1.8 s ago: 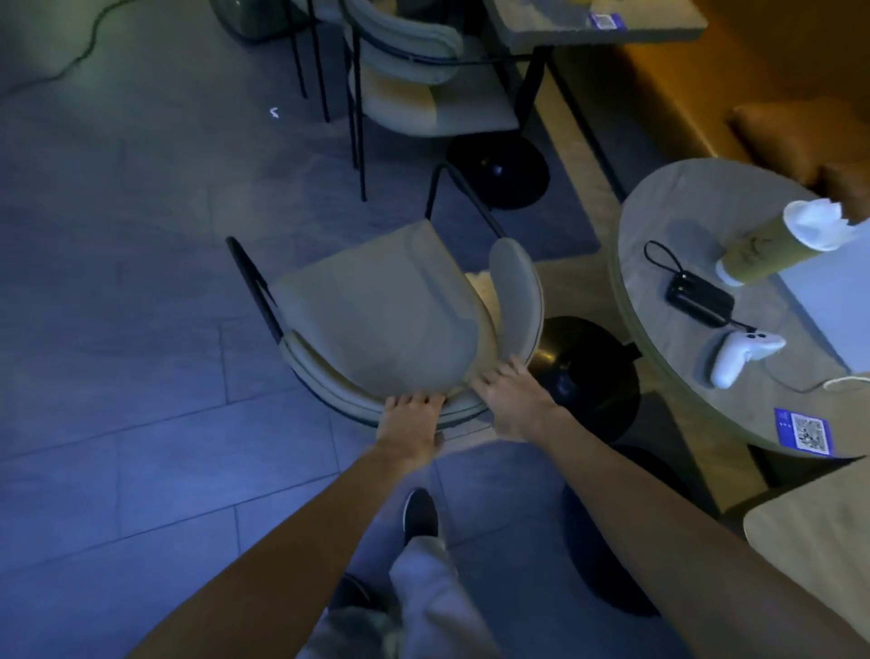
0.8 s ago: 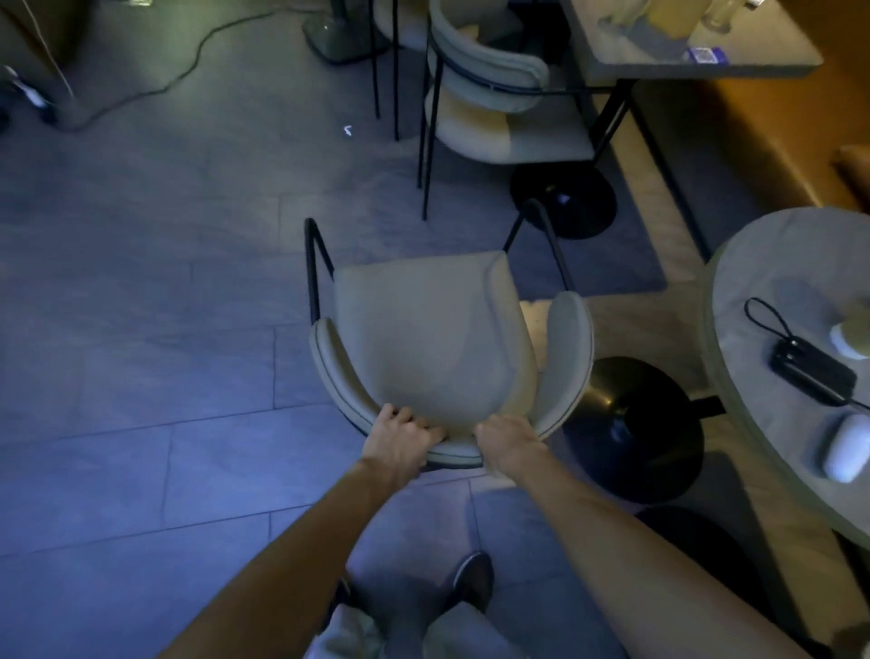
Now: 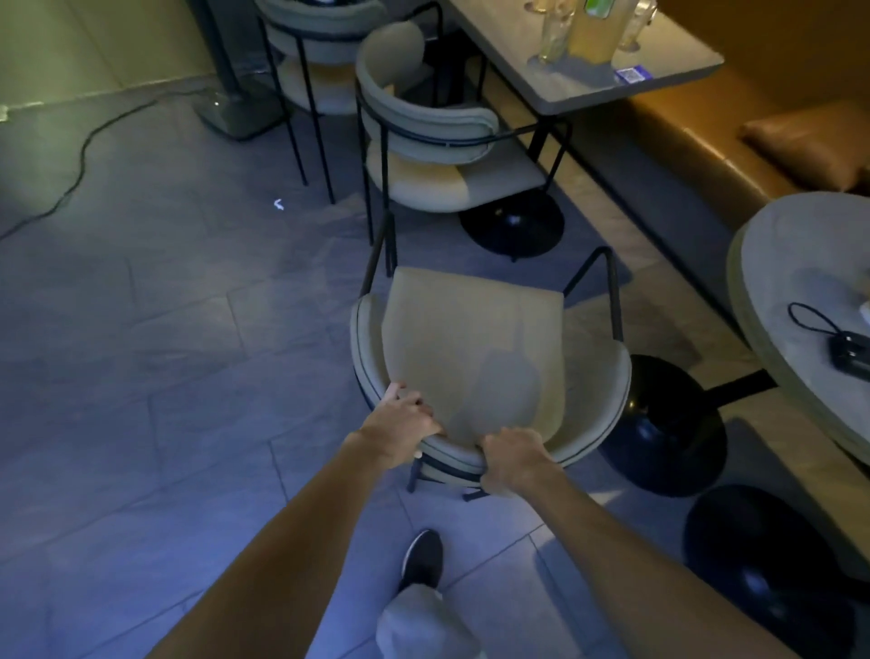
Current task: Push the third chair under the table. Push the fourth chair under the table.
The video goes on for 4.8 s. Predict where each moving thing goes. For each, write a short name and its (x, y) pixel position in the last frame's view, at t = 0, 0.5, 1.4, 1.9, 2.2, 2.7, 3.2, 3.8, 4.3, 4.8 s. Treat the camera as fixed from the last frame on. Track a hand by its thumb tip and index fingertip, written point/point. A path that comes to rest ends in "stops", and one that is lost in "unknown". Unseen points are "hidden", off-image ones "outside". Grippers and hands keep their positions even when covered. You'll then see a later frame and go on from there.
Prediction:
beige padded chair with black metal frame: (483, 364) (461, 294) (469, 270) (520, 231) (538, 213) (541, 206) (521, 183) (600, 327) stops
left hand: (414, 447)/(440, 426) (375, 347)/(403, 338) (392, 293)/(409, 297) (445, 238)/(452, 242) (464, 220)/(476, 225) (468, 216)/(483, 220) (453, 202)/(481, 198) (340, 76)/(358, 78) outside outside
right hand: (487, 476)/(489, 453) (423, 373)/(431, 363) (420, 331)/(427, 328) (468, 272)/(472, 275) (485, 252)/(490, 254) (489, 247)/(493, 249) (470, 223)/(480, 226) (379, 114)/(409, 120) outside outside

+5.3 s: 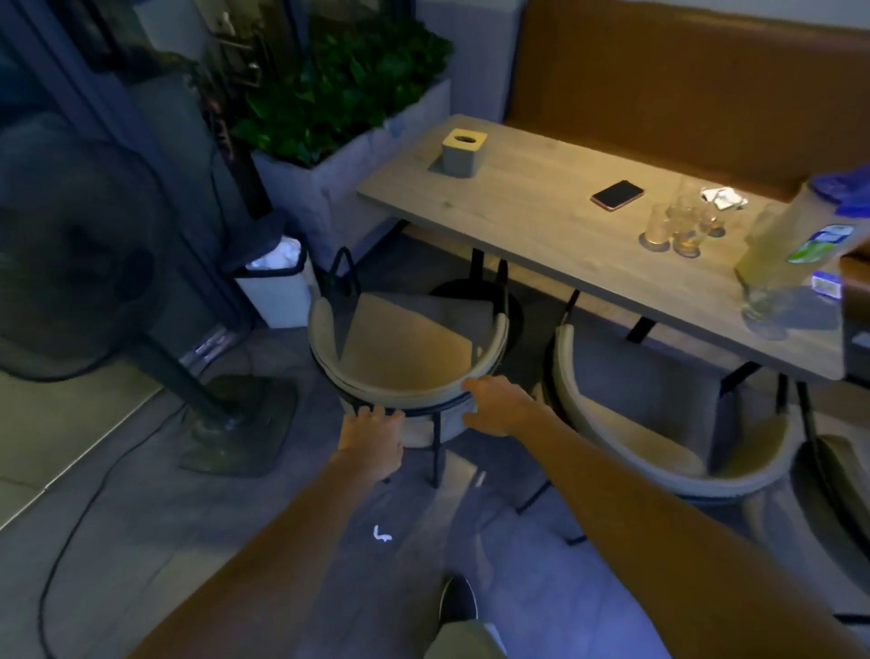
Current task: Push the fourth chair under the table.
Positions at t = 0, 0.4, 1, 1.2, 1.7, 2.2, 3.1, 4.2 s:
beige padded chair with black metal frame: (411, 356) (413, 357) (414, 363) (404, 360) (361, 340) (352, 336) (352, 330) (351, 316)
left hand: (397, 440)/(396, 418) (369, 403)/(380, 376) (334, 388)/(351, 376) (309, 375)/(333, 363) (256, 324)/(273, 332) (243, 315)/(256, 325) (271, 349)/(283, 340) (260, 322)/(275, 317)
right hand: (463, 412)/(467, 383) (435, 406)/(435, 382) (417, 400)/(416, 389) (390, 394)/(387, 382) (318, 368)/(316, 358) (330, 353)/(323, 344) (296, 359)/(300, 351) (285, 334)/(287, 332)

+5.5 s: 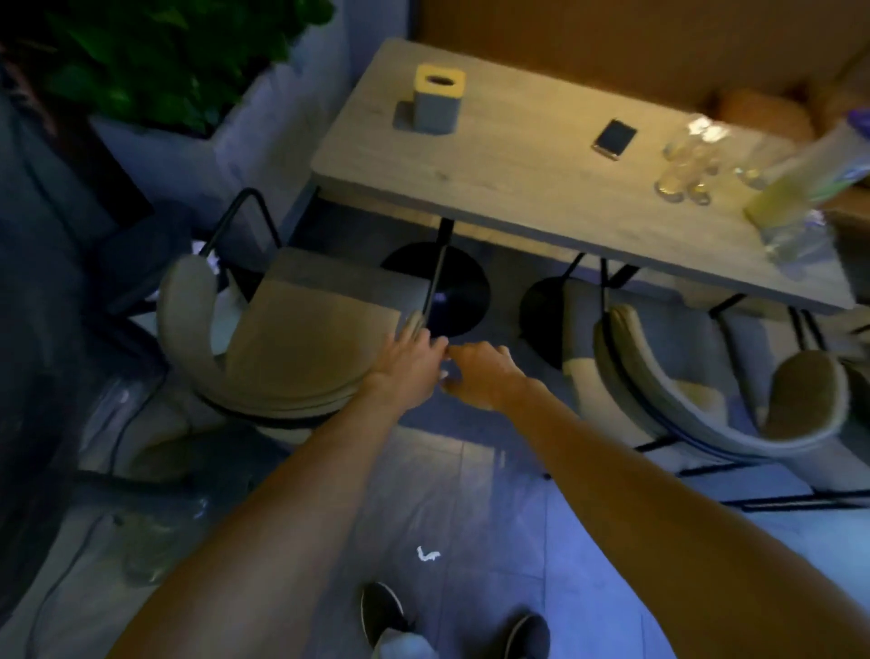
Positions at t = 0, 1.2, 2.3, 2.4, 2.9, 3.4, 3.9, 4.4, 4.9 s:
beige padded chair with black metal frame: (680, 380) (634, 376) (619, 401) (612, 401) (573, 404) (546, 398) (535, 393) stops
left hand: (446, 371)/(440, 347) (718, 440)/(715, 427) (675, 478)/(670, 459) (663, 484)/(657, 464) (603, 491)/(599, 471) (551, 481)/(550, 465) (533, 467)/(530, 453) (529, 470)/(522, 458) (527, 467)/(520, 453)
right hand: (443, 379)/(444, 353) (762, 457)/(741, 437) (701, 491)/(679, 474) (689, 497)/(669, 480) (636, 510)/(618, 492) (590, 497)/(573, 483) (571, 482)/(555, 473) (569, 481)/(551, 472) (563, 478)/(547, 471)

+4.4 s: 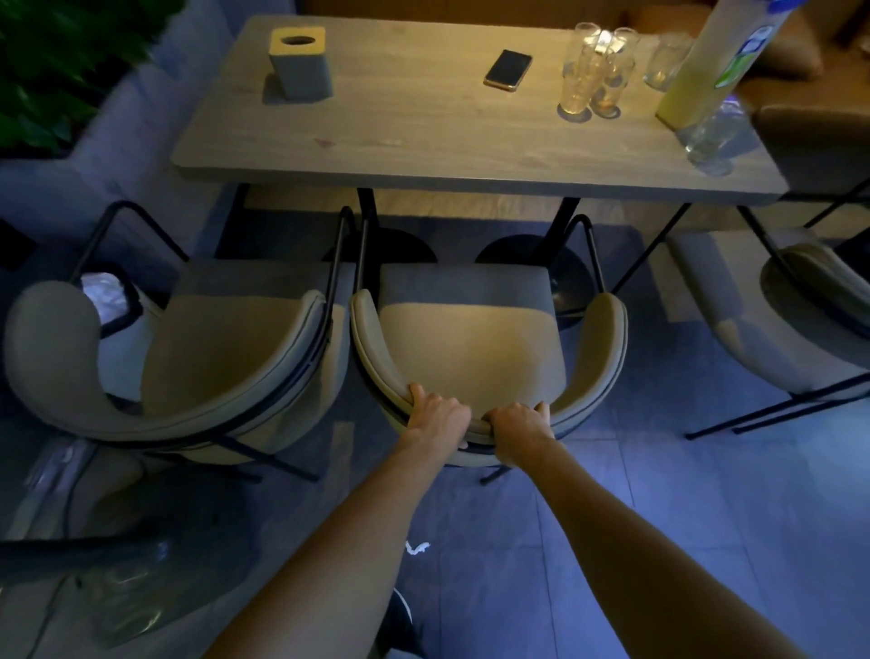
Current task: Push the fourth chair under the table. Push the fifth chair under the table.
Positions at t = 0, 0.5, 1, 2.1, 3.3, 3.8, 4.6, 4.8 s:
beige padded chair with black metal frame: (478, 356) (477, 354) (473, 353) (471, 352) (423, 357) stops
left hand: (459, 435)/(451, 424) (457, 432)/(449, 419) (453, 429)/(447, 420) (449, 431)/(442, 417) outside/(840, 391) outside outside outside
right hand: (506, 437)/(489, 433) (499, 436)/(485, 433) (499, 435)/(483, 431) (489, 433)/(476, 429) outside outside outside outside

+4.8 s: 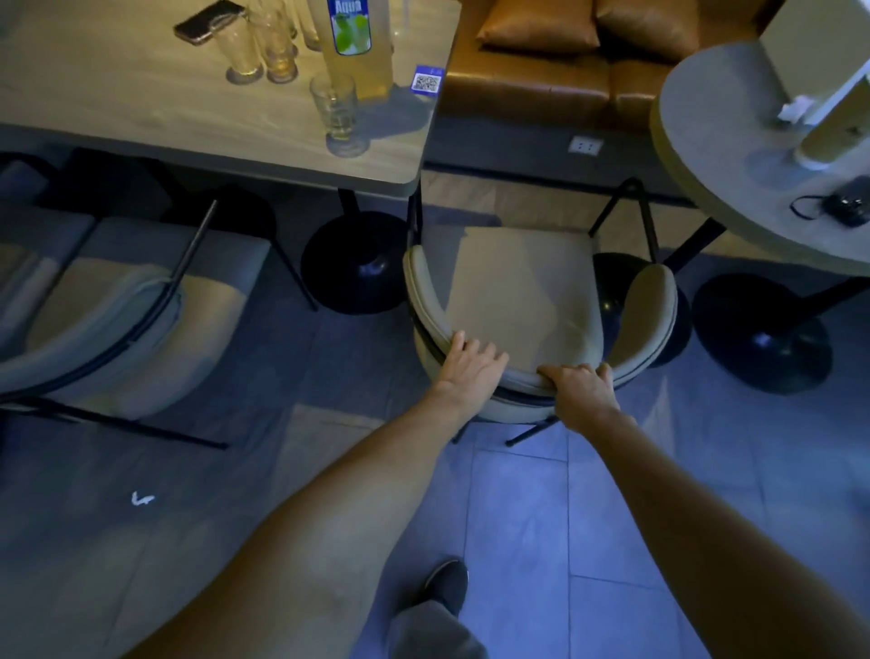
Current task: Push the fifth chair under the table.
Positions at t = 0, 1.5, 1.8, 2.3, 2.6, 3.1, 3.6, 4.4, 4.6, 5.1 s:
beige padded chair with black metal frame: (527, 315) (365, 361) (354, 354) (351, 344) (347, 344) (342, 346) (331, 352) (318, 354) stops
left hand: (482, 370)/(493, 359) (226, 459)/(236, 443) (206, 438)/(218, 422) (206, 420)/(217, 404) (194, 418)/(222, 398) (195, 421)/(224, 395) (183, 434)/(201, 402) outside outside (3, 384)/(25, 354)
right hand: (569, 393)/(537, 374) (311, 488)/(289, 460) (287, 467)/(269, 440) (281, 445)/(265, 421) (278, 446)/(264, 418) (279, 447)/(266, 416) (231, 449)/(256, 427) outside/(51, 456) (21, 447)/(70, 413) (138, 402)/(169, 359)

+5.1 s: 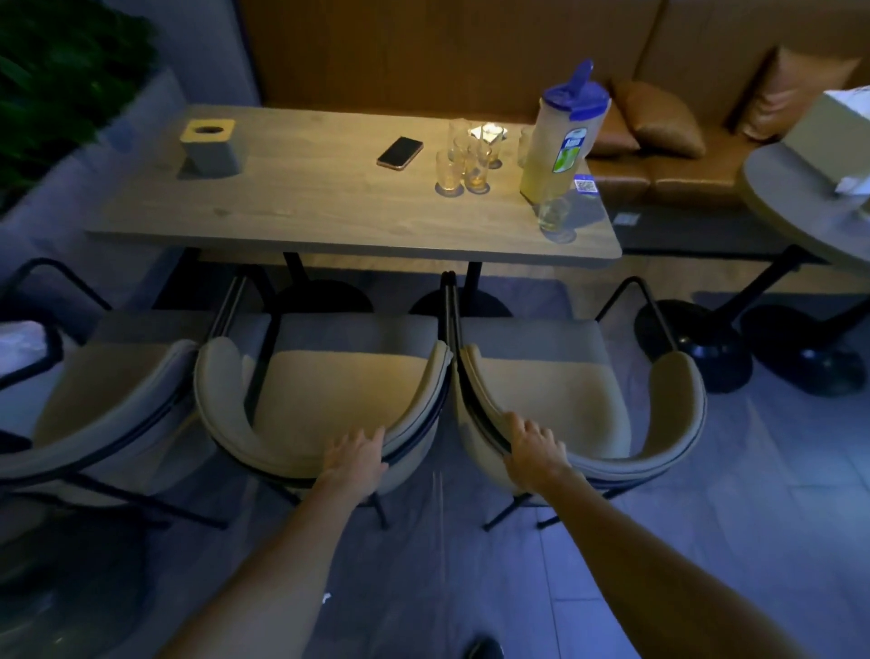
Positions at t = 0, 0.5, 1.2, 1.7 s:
beige padded chair with black metal frame: (564, 405) (565, 403) (566, 399) (514, 397)
beige padded chair with black metal frame: (333, 401) (332, 397) (337, 402) (307, 390)
left hand: (386, 457)/(381, 429) (377, 459)/(380, 440) (385, 445)/(371, 424) (215, 402)/(213, 389)
right hand: (514, 453)/(515, 414) (527, 455)/(523, 420) (495, 432)/(502, 404) (272, 431)/(289, 398)

